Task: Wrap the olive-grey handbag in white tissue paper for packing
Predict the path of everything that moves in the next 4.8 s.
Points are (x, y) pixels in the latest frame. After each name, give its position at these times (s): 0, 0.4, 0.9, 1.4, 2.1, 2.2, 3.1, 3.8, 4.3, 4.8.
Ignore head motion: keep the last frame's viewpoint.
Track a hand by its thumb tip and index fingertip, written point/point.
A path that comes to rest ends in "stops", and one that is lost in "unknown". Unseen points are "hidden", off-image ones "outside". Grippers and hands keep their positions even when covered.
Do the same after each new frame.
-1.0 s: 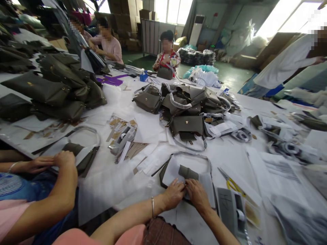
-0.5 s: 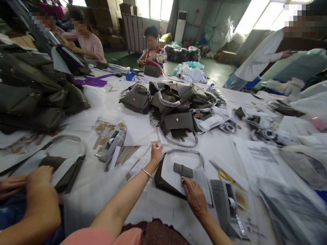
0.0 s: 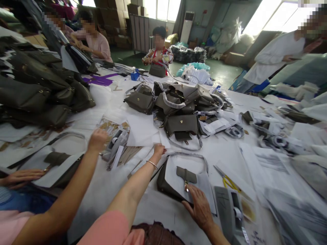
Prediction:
olive-grey handbag: (185, 181) (184, 182) (186, 185) (186, 184) (185, 183) (185, 183) (185, 182) (186, 186) (188, 188) (190, 189)
folded white paper pad: (152, 157) (163, 150) (189, 178) (187, 178) (184, 182) (185, 182) (185, 188) (185, 189) (186, 191) (187, 192)
left hand: (165, 147)/(165, 146) (156, 166)/(157, 165) (175, 172)/(178, 171) (171, 170)/(178, 171) (172, 175)/(176, 175) (173, 175)/(177, 175) (178, 192)/(182, 181) (176, 192)/(182, 183) (178, 193)/(181, 183) outside/(145, 239)
right hand: (184, 201)/(186, 186) (185, 199)/(183, 186) (186, 199)/(186, 186) (188, 198)/(193, 183) (186, 198)/(187, 190) (184, 198)/(188, 191) (182, 194)/(184, 180) (191, 197)/(185, 184) (189, 200)/(184, 190) (187, 202)/(185, 189)

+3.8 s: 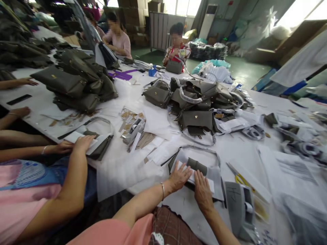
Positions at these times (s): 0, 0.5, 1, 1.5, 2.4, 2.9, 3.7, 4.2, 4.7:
folded white paper pad: (195, 177) (196, 179) (197, 179) (197, 177) (196, 173) stops
white foam roll: hidden hidden hidden hidden (116, 207) (143, 235) (181, 178) (188, 181) (186, 179)
left hand: (187, 178)/(193, 171) (188, 179)/(191, 171) (154, 219)/(157, 209) (128, 224)/(129, 211) (120, 224)/(123, 219) outside (167, 167)/(166, 170) (175, 174)/(176, 169) (173, 172)/(175, 169)
right hand: (200, 185)/(196, 172) (198, 188)/(194, 177) (196, 188)/(195, 176) (196, 186)/(195, 174) (198, 182)/(195, 171) (197, 181)/(193, 170) (196, 191)/(193, 170) (196, 187)/(192, 171) (193, 186)/(192, 171)

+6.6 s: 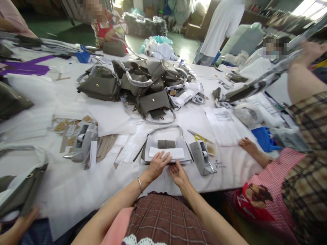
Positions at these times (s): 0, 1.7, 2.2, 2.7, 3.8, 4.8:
folded white paper pad: (167, 153) hidden (160, 154) (163, 154) (165, 154) (160, 150)
long translucent wrapping strip: (133, 146) (133, 146) (138, 140) (181, 171) (176, 158) (168, 161)
right hand: (176, 158)/(174, 162) (137, 143)/(136, 137) (147, 134)/(150, 134) (191, 166)/(184, 159) (182, 157)/(180, 151) (195, 155)/(194, 158)

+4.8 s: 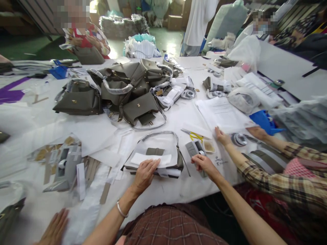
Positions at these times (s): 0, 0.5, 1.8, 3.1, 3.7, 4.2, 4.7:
folded white paper pad: (152, 160) (144, 157) (152, 159) (156, 162) stops
white foam roll: (167, 172) (158, 173) (168, 169) hidden hidden hidden hidden
long translucent wrapping strip: (162, 170) (157, 160) (166, 167) (168, 162) (170, 165) (171, 169) (170, 171)
left hand: (150, 171)/(159, 160) (141, 168)/(149, 159) (155, 169)/(163, 161) (165, 172)/(167, 167) (163, 172)/(168, 167) (165, 176)/(174, 170) (165, 177)/(173, 170)
right hand: (191, 159)/(191, 162) (170, 142)/(168, 143) unknown

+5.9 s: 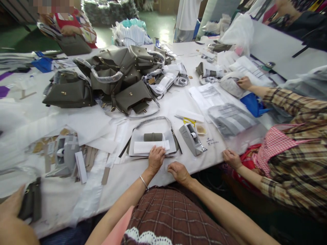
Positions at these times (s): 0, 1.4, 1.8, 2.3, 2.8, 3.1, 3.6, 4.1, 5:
right hand: (168, 169)/(169, 171) (166, 159)/(167, 161) (165, 148)/(166, 149) (166, 151)/(167, 152) (168, 152)/(163, 149) (166, 156)/(165, 152) (168, 154)/(169, 155) (166, 155)/(166, 154) (166, 148)/(167, 149)

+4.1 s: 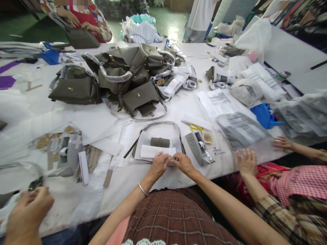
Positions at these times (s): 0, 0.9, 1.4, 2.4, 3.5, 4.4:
long translucent wrapping strip: (171, 156) (170, 152) (171, 152) (172, 149) (173, 149) (170, 151)
left hand: (169, 159)/(171, 157) (168, 157)/(169, 155) (171, 168)/(174, 163) (171, 168)/(174, 158) (170, 166)/(175, 157) (170, 165)/(176, 158)
right hand: (171, 162)/(171, 161) (172, 155)/(173, 156) (171, 154)/(172, 155) (207, 154)/(205, 156) (211, 169)/(213, 171) (170, 155)/(171, 157)

